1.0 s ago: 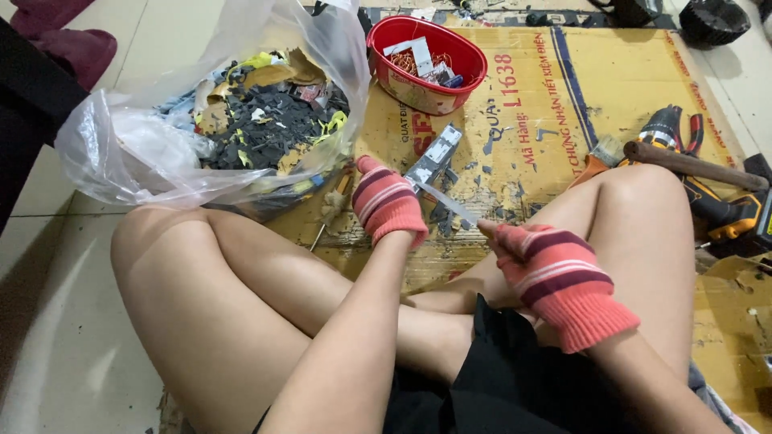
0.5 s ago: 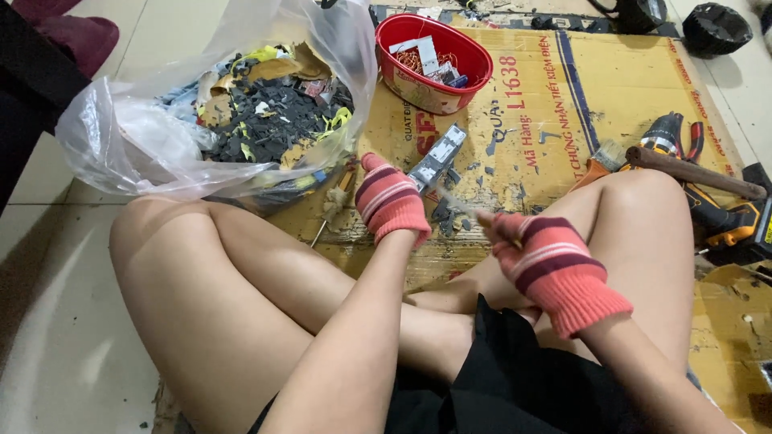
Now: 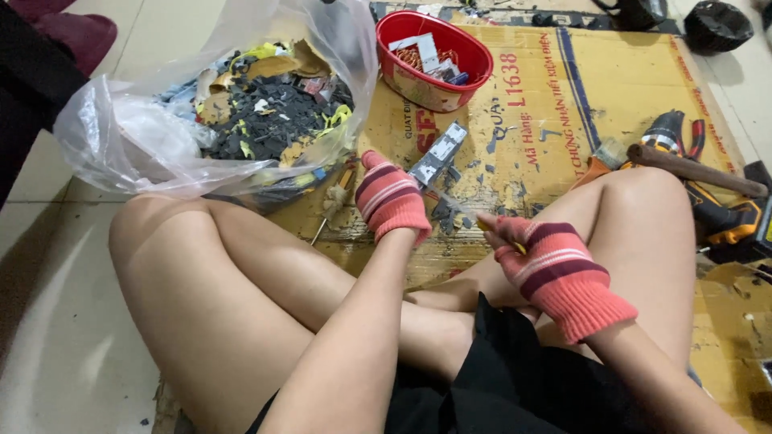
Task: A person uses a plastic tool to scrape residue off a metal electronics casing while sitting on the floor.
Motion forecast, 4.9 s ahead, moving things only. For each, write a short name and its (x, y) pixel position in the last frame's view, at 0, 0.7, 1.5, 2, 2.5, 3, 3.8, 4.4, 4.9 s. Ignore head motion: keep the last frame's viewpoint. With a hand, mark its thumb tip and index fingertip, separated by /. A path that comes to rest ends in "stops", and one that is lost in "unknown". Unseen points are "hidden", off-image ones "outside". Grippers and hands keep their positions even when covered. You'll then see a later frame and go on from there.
knife with yellow handle: (475, 217) (502, 113) (505, 143) (441, 167) (427, 160) (428, 164) (427, 177) (437, 163) (434, 181)
left hand: (405, 164)/(382, 154) (396, 165)/(371, 155) (396, 144)/(360, 145) (393, 168)/(369, 145) (422, 172)/(422, 133) (423, 218)/(416, 135) (417, 214)/(409, 144) (416, 214)/(419, 137) (419, 214)/(413, 144)
right hand: (484, 245)/(483, 239) (497, 150)/(502, 147) (505, 153)/(514, 156) (444, 172)/(446, 175) (434, 179)/(434, 179) (437, 184)/(436, 180) (436, 185)/(430, 183) (446, 173)/(439, 169) (440, 198)/(434, 190)

